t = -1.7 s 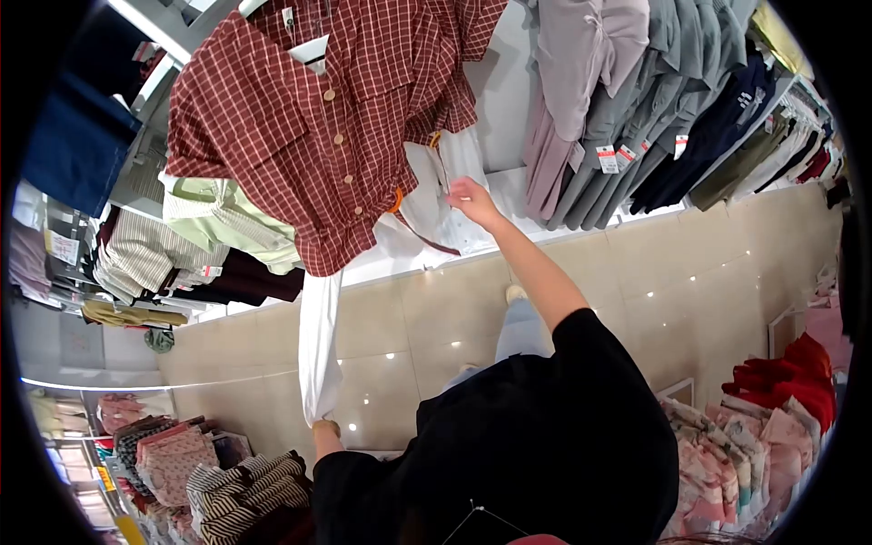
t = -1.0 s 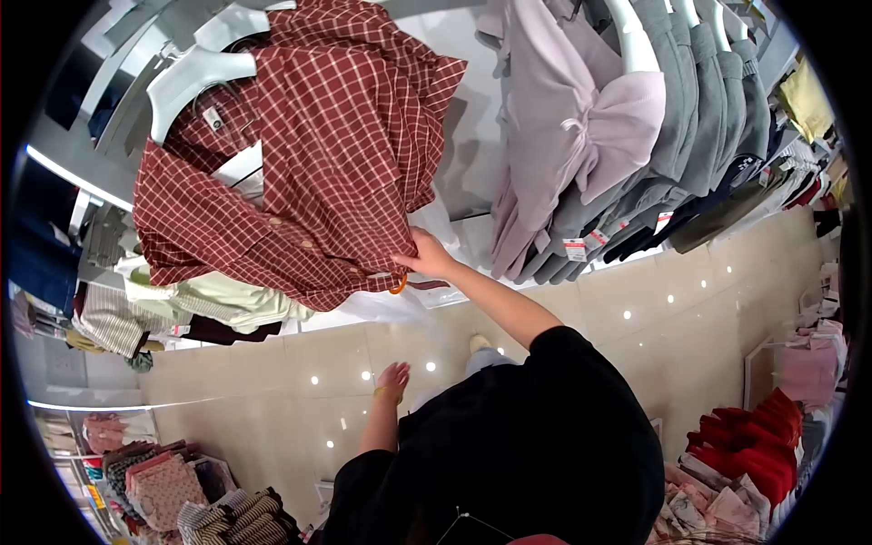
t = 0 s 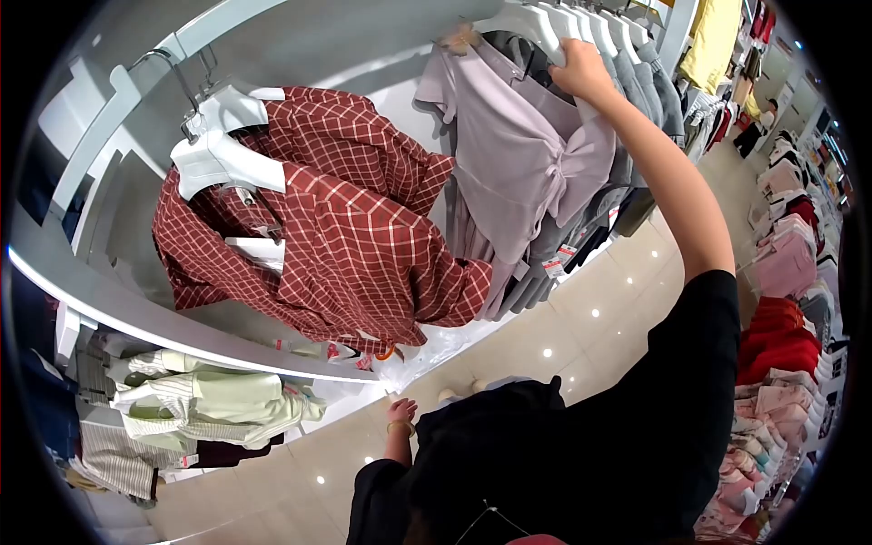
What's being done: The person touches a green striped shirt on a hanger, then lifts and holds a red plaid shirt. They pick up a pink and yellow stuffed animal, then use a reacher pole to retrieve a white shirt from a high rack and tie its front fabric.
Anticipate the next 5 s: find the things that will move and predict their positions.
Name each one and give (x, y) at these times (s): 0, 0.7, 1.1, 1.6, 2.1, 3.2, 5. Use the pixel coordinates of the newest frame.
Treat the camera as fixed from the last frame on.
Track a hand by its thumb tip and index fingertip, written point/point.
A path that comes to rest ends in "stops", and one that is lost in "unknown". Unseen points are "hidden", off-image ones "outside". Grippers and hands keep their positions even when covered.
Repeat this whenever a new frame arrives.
lilac top and trousers set on hanger: (518, 163) (506, 152) (520, 160) (585, 212) (632, 257) (687, 268) hidden
left hand: (407, 400)/(406, 398) (412, 427)/(413, 425) (430, 394)/(431, 391) unknown
right hand: (555, 68)/(561, 53) (547, 45)/(545, 33) (605, 50)/(608, 52) unknown

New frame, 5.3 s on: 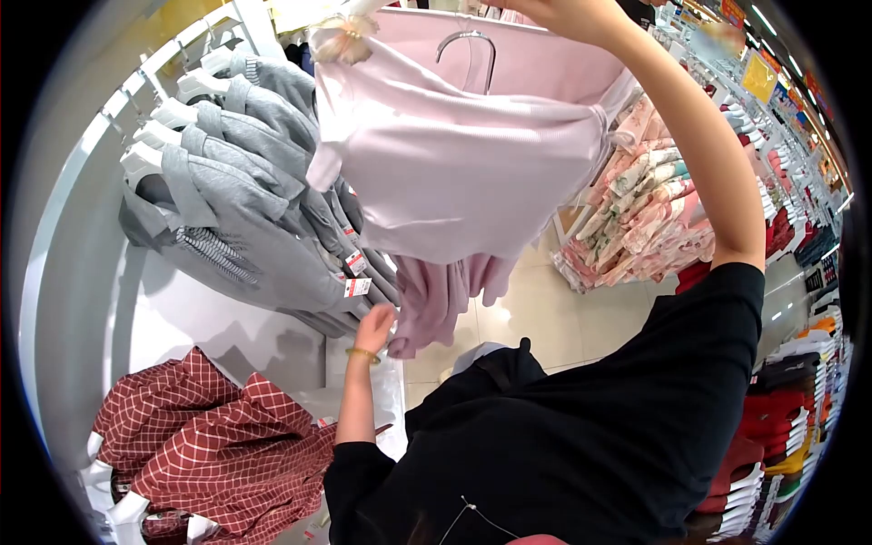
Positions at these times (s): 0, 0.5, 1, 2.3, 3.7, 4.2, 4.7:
lilac top and trousers set on hanger: (463, 177) (442, 192) (449, 205) (444, 214) (283, 281) (225, 279) (210, 291)
left hand: (390, 319)/(391, 311) (483, 219)/(478, 202) (434, 191)/(450, 190) (415, 282)/(378, 270) (409, 372)/(408, 369) (403, 394)/(400, 391) (388, 398)/(385, 393)
right hand: outside (453, 62)/(483, 67) (429, 68)/(462, 100) (389, 135)/(388, 115) (190, 282)/(198, 267) (128, 216)/(143, 202) (125, 240)/(137, 231)

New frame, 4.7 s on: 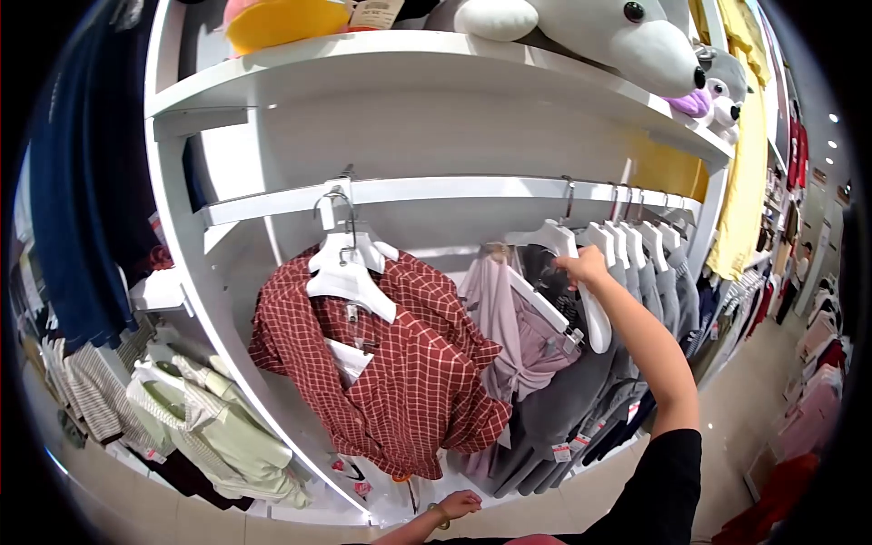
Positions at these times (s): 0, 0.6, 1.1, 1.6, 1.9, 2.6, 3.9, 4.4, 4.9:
lilac top and trousers set on hanger: (518, 334) (523, 334) (528, 372) stops
pink and yellow crocodile plush: (283, 22) (283, 22) (288, 16) (226, 19) (227, 21) (253, 10) (248, 541) outside hidden
left hand: (479, 506)/(480, 503) (346, 286)/(346, 249) (314, 10)/outside unknown
right hand: (557, 262)/(566, 269) (579, 264)/(597, 241) (519, 477)/(517, 454) (531, 493)/(528, 473) (522, 502)/(517, 483) (528, 519)/(521, 504) outside outside outside

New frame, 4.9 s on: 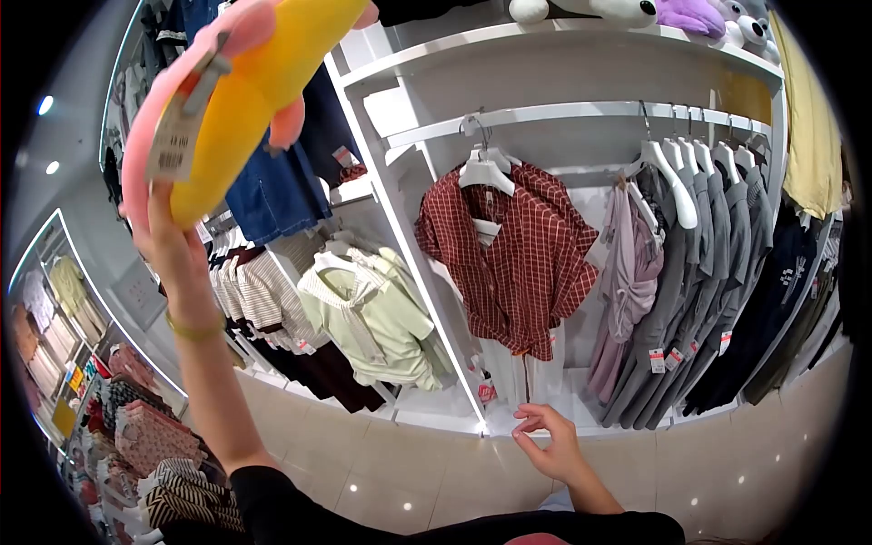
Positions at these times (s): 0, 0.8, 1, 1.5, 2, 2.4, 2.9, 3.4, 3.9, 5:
pink and yellow crocodile plush: (238, 89) (429, 7) (451, 4) (456, 4) (437, 17) (439, 16) (434, 15) (434, 15) (434, 15) hidden
left hand: (172, 161)/(161, 136) (423, 2)/outside (445, 3)/outside (435, 5)/outside (428, 35)/(393, 12) (436, 34)/(393, 17) (662, 36)/outside (639, 28)/outside (614, 29)/outside (719, 509)/(724, 507)
right hand: (516, 436)/(522, 411) (622, 356)/(630, 336) (643, 342)/(650, 324) (664, 329)/(671, 312) (665, 349)/(673, 332) (619, 394)/(626, 376) (589, 457)/(593, 438) (659, 476)/(669, 456) (727, 478)/(731, 464) (730, 504)/(737, 498)

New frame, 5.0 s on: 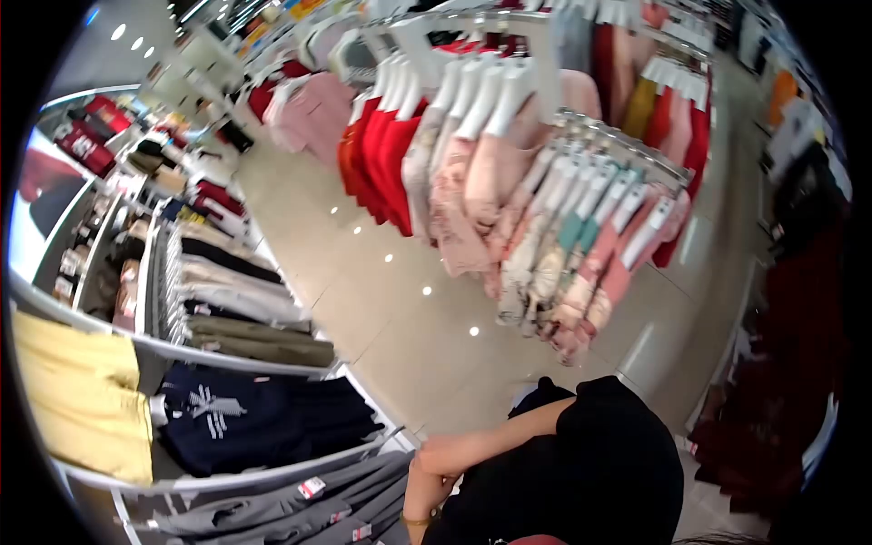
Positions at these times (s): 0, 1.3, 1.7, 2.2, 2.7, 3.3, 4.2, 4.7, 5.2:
left hand: (458, 473)/(451, 461) (543, 447)/(546, 438) (548, 482)/(553, 477) (556, 468)/(550, 468) (715, 445)/(713, 446) (651, 469)/(651, 470) (632, 460)/(630, 463) (717, 436)/(717, 438) unknown
right hand: (448, 475)/(437, 467) (533, 445)/(539, 429) (607, 496)/(613, 487) unknown

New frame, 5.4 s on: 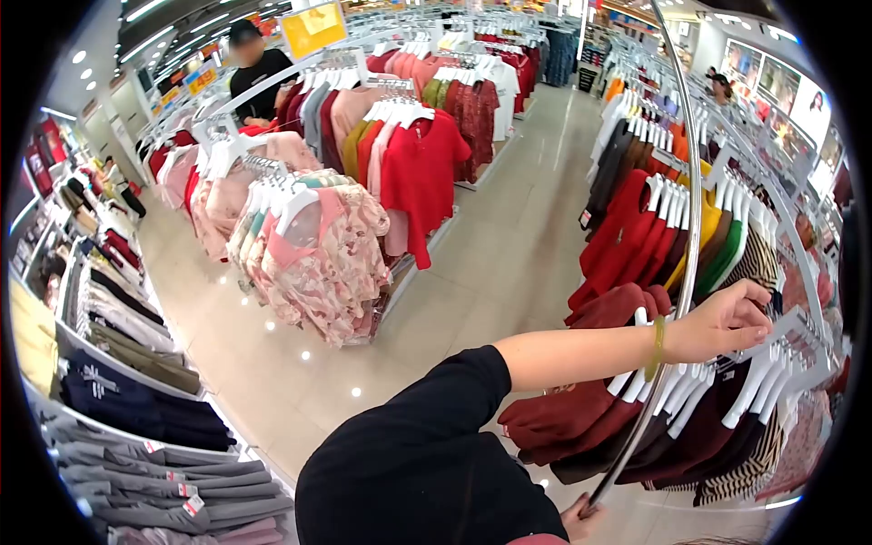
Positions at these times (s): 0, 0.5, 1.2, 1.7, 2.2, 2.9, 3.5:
metal reacher pole: (694, 238) (677, 214) (333, 85) hidden hidden hidden hidden
left hand: (756, 330)/(760, 292) (687, 283)/(677, 285) (376, 371)/(379, 379) (147, 472)/(165, 468) (131, 513)/(115, 511) (159, 442)/(147, 443) (176, 472)/(169, 475)
right hand: (589, 491)/(590, 505) (574, 470)/(575, 476) (399, 429)/(409, 431) (286, 472)/(298, 469) (176, 510)/(183, 498) (81, 395)/(82, 390) (90, 417)/(88, 410)

